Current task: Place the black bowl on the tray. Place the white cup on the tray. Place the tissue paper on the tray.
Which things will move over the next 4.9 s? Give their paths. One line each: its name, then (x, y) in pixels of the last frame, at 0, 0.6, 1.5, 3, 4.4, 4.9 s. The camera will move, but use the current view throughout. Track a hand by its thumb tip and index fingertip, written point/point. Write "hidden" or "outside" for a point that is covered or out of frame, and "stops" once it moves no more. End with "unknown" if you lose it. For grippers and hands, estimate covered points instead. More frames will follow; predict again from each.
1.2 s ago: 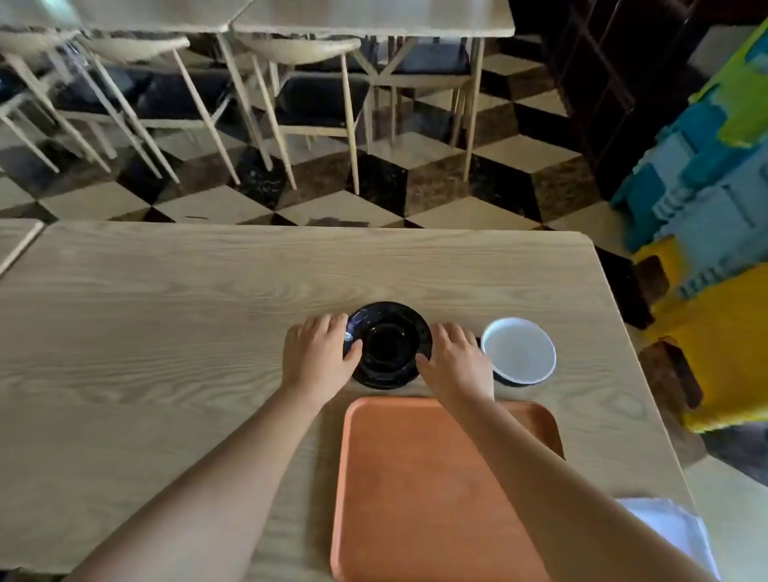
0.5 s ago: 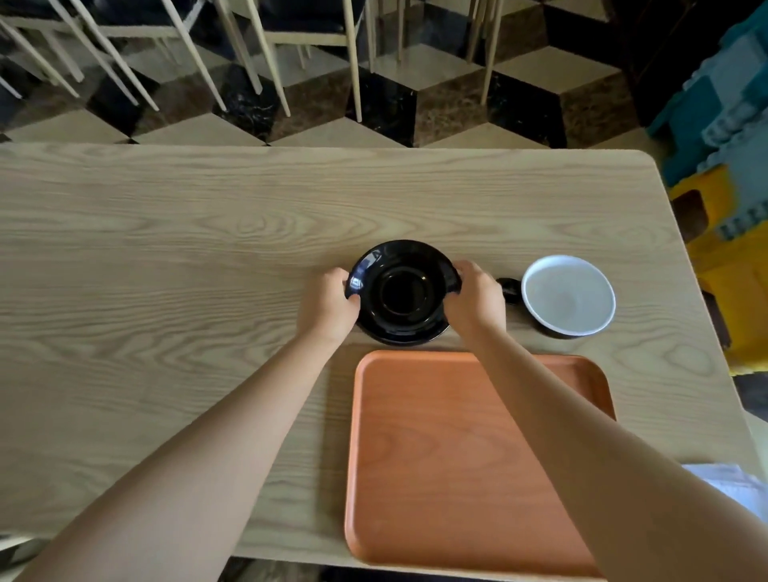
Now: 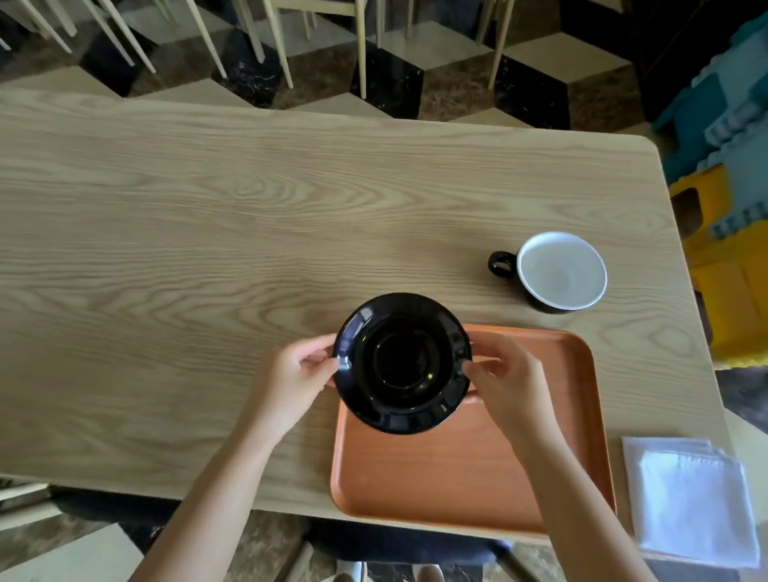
black saucer-like bowl: (402, 362) (401, 378) (409, 382) stops
white cup with black handle: (560, 272) (560, 272) (560, 272) (552, 365) (562, 357) (562, 357)
folded white tissue paper: (690, 502) (690, 502) (690, 502) (690, 502) (707, 506) (714, 525)
left hand: (336, 362)/(356, 338) (342, 377)/(345, 351) (524, 288)/(522, 234) (524, 411)/(506, 370) (693, 548)/(671, 499) (669, 497)/(659, 513)
right hand: (467, 366)/(456, 337) (467, 382)/(456, 355) (579, 301)/(610, 245) (584, 419)/(585, 359) (726, 526)/(745, 480) (719, 514)/(713, 486)

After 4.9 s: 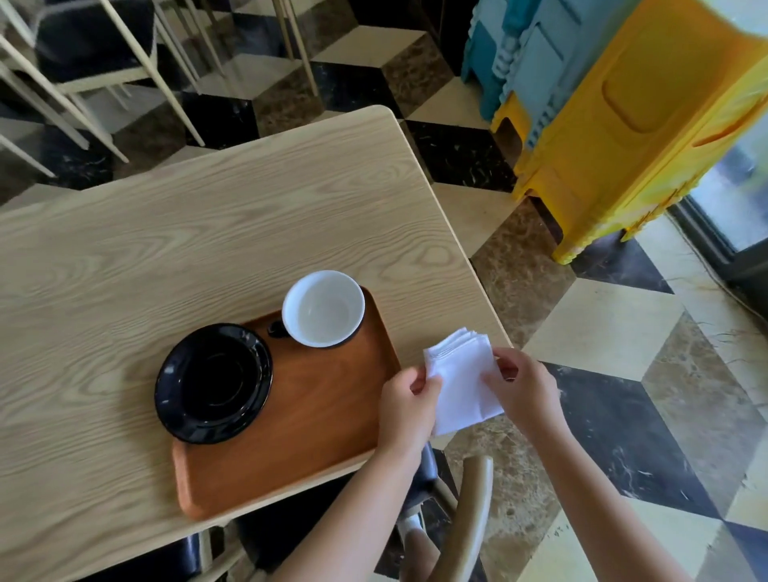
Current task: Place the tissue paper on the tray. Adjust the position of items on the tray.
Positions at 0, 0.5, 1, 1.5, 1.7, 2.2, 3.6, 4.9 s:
white cup with black handle: (323, 310) (323, 310) (323, 310) (323, 310) (323, 310) (323, 310) (331, 308) (310, 324)
folded white tissue paper: (464, 382) (370, 389) (351, 401) (350, 402) (348, 404) (340, 406) (340, 406) (349, 402)
left hand: (435, 377)/(435, 392) (334, 389)/(332, 371) (339, 435)/(315, 383) (353, 446)/(342, 397) (349, 445)/(338, 395) (221, 467)/(215, 435) (293, 314)/(283, 299) (377, 456)/(376, 412)
right hand: (487, 371)/(483, 352) (402, 370)/(404, 338) (392, 405)/(378, 364) (380, 423)/(373, 386) (374, 420)/(371, 385) (286, 435)/(267, 400) (357, 298)/(354, 277) (390, 424)/(371, 377)

